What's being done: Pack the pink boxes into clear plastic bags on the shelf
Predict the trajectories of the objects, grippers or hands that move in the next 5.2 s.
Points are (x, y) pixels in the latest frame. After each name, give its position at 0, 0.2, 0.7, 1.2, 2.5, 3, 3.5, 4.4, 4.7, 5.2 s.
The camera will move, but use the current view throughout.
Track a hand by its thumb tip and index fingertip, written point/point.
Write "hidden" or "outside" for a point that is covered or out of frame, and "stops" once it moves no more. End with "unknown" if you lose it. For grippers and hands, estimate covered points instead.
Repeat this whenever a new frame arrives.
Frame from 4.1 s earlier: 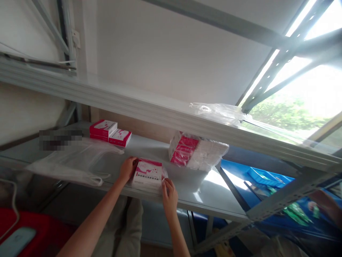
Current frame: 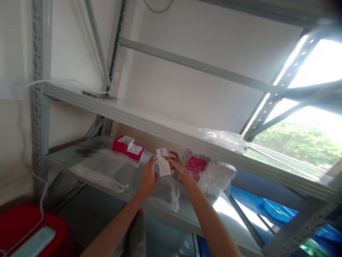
pink and white box: (164, 162) (161, 158) (146, 142) (138, 145) stops
clear plastic bag: (165, 190) (165, 190) (165, 190) (165, 190) (165, 190) (165, 190) (163, 191) (161, 213) (150, 212) (153, 193)
left hand: (154, 174)/(157, 159) (158, 170)/(160, 152) (143, 142)/(143, 136) (133, 149)/(136, 141) (127, 150)/(135, 143) (130, 150)/(137, 141) (140, 160)/(143, 157) (163, 199)/(157, 191) (151, 182)/(150, 175) (144, 166)/(140, 167)
right hand: (165, 155)/(168, 151) (162, 148)/(163, 149) (144, 145)/(149, 139) (138, 152)/(141, 145) (137, 154)/(142, 149) (137, 156)/(142, 148) (151, 181)/(149, 182) (173, 194)/(173, 191) (179, 194)/(178, 191) (195, 191)/(193, 187)

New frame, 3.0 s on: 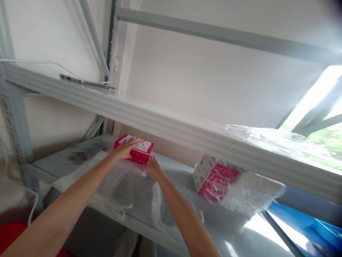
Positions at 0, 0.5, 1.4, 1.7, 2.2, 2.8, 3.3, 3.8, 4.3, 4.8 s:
clear plastic bag: (175, 211) (178, 214) outside outside (169, 243) (170, 237) (167, 215) (170, 221) (172, 227) (174, 222)
left hand: (134, 154)/(142, 142) (145, 173)/(150, 168) outside/(178, 249) (166, 229)/(162, 206) (151, 195)/(145, 190) (147, 187)/(144, 186) (149, 176)/(146, 184) (161, 224)/(156, 233) (171, 229)/(164, 230) (149, 220)/(145, 220)
right hand: (142, 162)/(148, 151) (161, 199)/(159, 200) outside/(208, 251) outside/(216, 246) (247, 245)/(238, 230) (243, 232)/(239, 231) outside/(180, 229) (184, 236)/(175, 221) (186, 235)/(176, 224) (204, 249)/(205, 243)

